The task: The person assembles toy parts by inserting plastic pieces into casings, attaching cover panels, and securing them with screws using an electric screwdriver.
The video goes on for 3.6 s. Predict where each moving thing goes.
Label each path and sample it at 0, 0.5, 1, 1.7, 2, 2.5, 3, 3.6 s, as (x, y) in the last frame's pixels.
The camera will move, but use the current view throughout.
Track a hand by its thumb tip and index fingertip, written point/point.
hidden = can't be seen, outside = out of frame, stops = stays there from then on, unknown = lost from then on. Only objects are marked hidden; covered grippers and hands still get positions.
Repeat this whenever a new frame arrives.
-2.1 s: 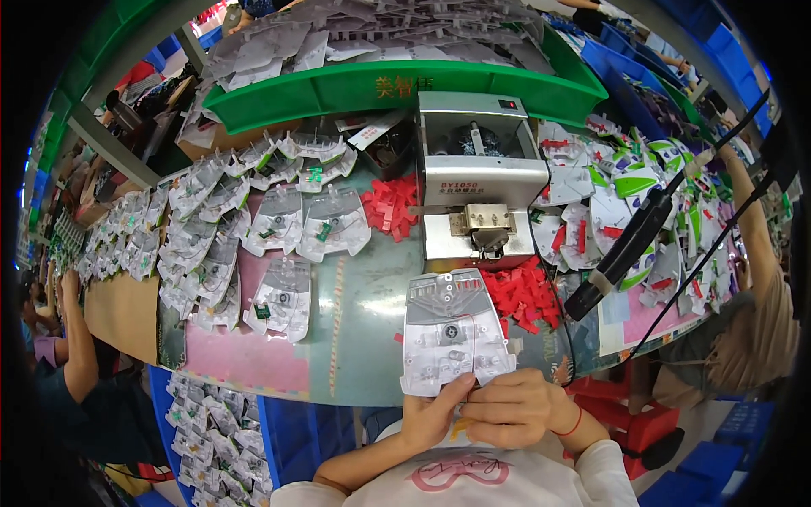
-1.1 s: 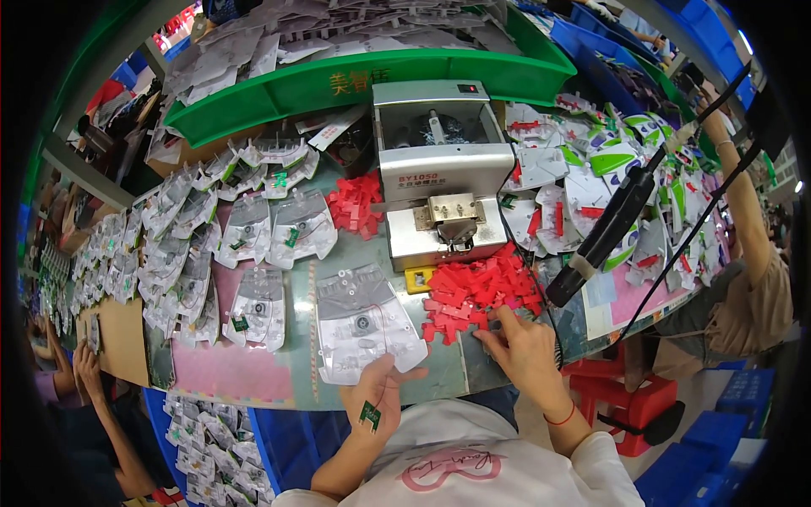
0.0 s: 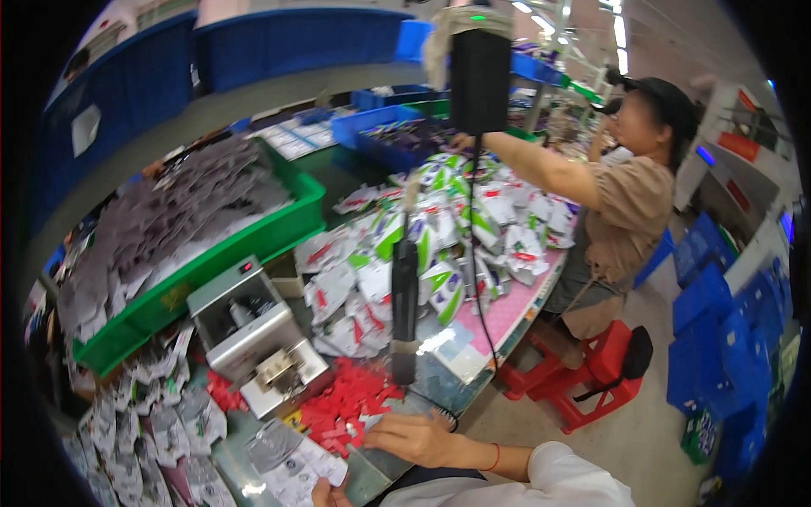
white and grey toy casing: (294, 464) (307, 457) (311, 451) (322, 459) (301, 454) (282, 435) (276, 426) (269, 439)
red plastic insert: hidden (344, 445) (329, 452) (333, 451) (308, 445) (287, 449) (284, 448) (277, 457)
left hand: (334, 494)/(325, 481) (344, 485)/(316, 474) (350, 476)/(319, 465) (359, 482)/(327, 469) (335, 477)/(317, 464) (331, 468)/(306, 456) (338, 461)/(306, 447) (330, 478)/(311, 464)
right hand: (378, 448)/(370, 438) (369, 452)/(358, 448) (348, 457)/(339, 457) (352, 456)/(337, 459) (324, 446)/(315, 447) (314, 455)/(307, 458) (314, 452)/(304, 456) (312, 473)/(304, 470)

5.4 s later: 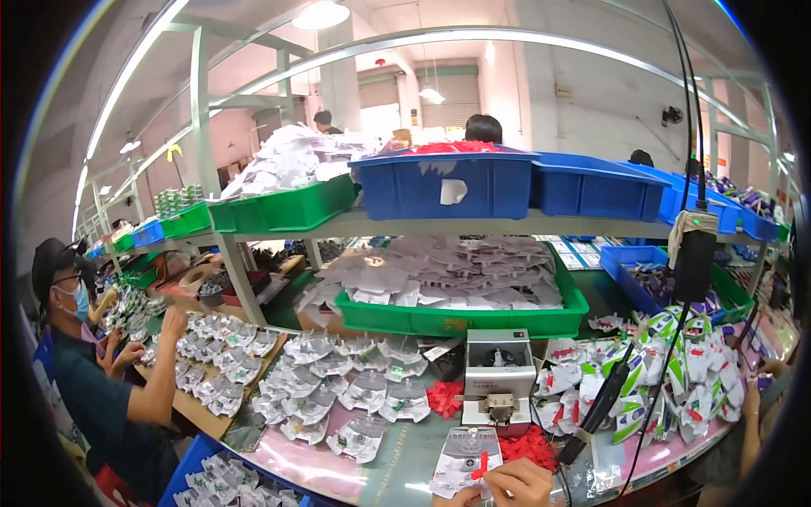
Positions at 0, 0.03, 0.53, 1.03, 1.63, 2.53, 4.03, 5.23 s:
white and grey toy casing: (466, 461) (464, 459) (466, 463) (457, 464) (457, 467) (421, 506) hidden outside
red plastic insert: (482, 466) (479, 463) (481, 467) (470, 463) (465, 465) outside hidden outside
left hand: (477, 505)/(479, 489) (477, 501)/(479, 486) (475, 493)/(472, 479) (467, 487)/(463, 478) (466, 492)/(462, 478) outside/(407, 494) (489, 497)/(511, 478) outside/(482, 495)
right hand: (492, 484)/(492, 479) (491, 482)/(491, 478) (494, 478)/(489, 476) (487, 479)/(476, 469) (483, 482)/(470, 470) (484, 470)/(476, 459) (428, 460)/(436, 457) (472, 506)/(470, 498)

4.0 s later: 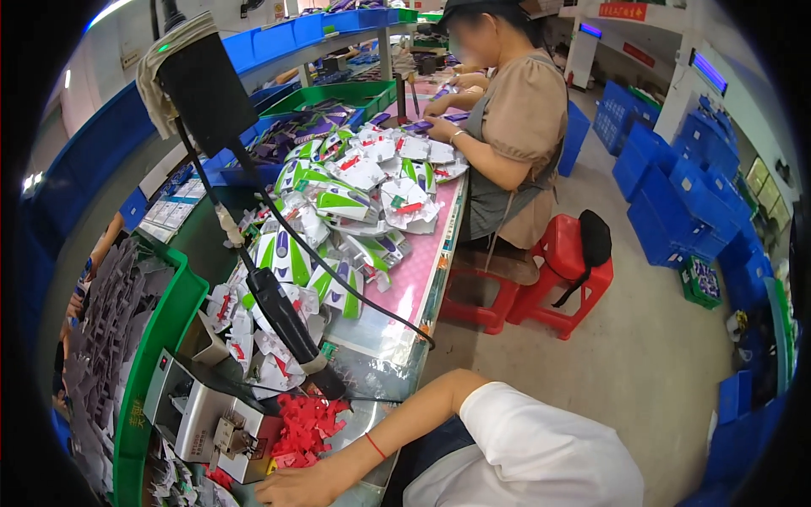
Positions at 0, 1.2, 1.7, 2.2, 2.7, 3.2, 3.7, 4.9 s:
white and grey toy casing: hidden outside (371, 504) (347, 493) (333, 488) (342, 486) (310, 495) (326, 483)
red plastic insert: hidden outside outside (359, 503) (348, 500) (355, 495) (322, 498) (341, 483)
red plastic insert: hidden hidden outside (324, 501) (316, 499) (321, 494) (288, 502) (300, 485)
white cover panel: hidden hidden hidden hidden hidden (116, 301) (249, 453) (329, 447)
left hand: (354, 475)/(339, 441) outside/(345, 497) outside/(338, 496) outside/(328, 492) outside/(320, 493) outside/(320, 486) outside/(296, 493) (324, 486)/(311, 462)
right hand: outside outside outside (147, 336)/(142, 339) (151, 273)/(150, 262) (126, 278)/(123, 277) (258, 427)/(245, 425) (342, 425)/(314, 434)

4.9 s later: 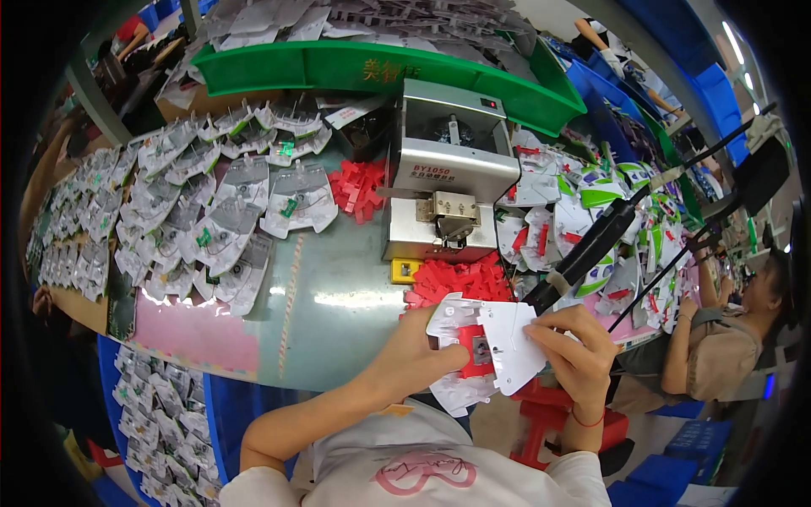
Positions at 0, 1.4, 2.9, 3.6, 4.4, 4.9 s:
white and grey toy casing: (461, 352) (441, 362) (402, 352) (381, 328) (384, 323) (393, 332)
red plastic insert: (474, 370) (449, 374) (404, 370) (389, 342) (395, 338) (400, 349)
red plastic insert: (469, 335) (449, 344) (398, 344) (380, 319) (384, 314) (395, 316)
white cover panel: (512, 343) (485, 354) (439, 350) (416, 313) (418, 306) (432, 320)
black electric screwdriver: (583, 253) (583, 253) (587, 250) (634, 182) (582, 215) (587, 270)
left hand: (462, 355)/(475, 326) (443, 368)/(456, 339) (425, 367)/(417, 329) (406, 334)/(399, 301) (407, 332)/(396, 301) (420, 338)/(412, 303)
right hand: (540, 348)/(534, 329) (498, 392)/(485, 326) (549, 291)/(594, 260) (512, 223)/(513, 209) (486, 291)/(481, 288) (491, 352)/(500, 334)

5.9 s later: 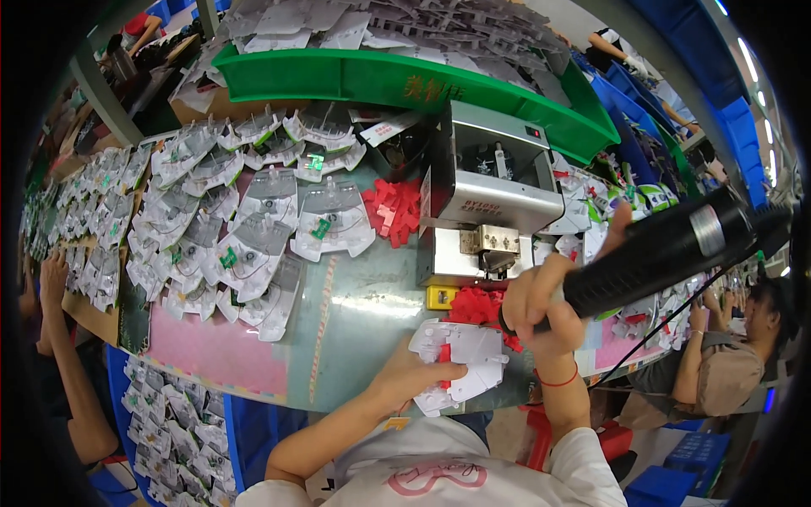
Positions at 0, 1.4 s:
black electric screwdriver: (640, 260) (653, 294)
right hand: (551, 304)/(537, 305) (551, 295)/(550, 270)

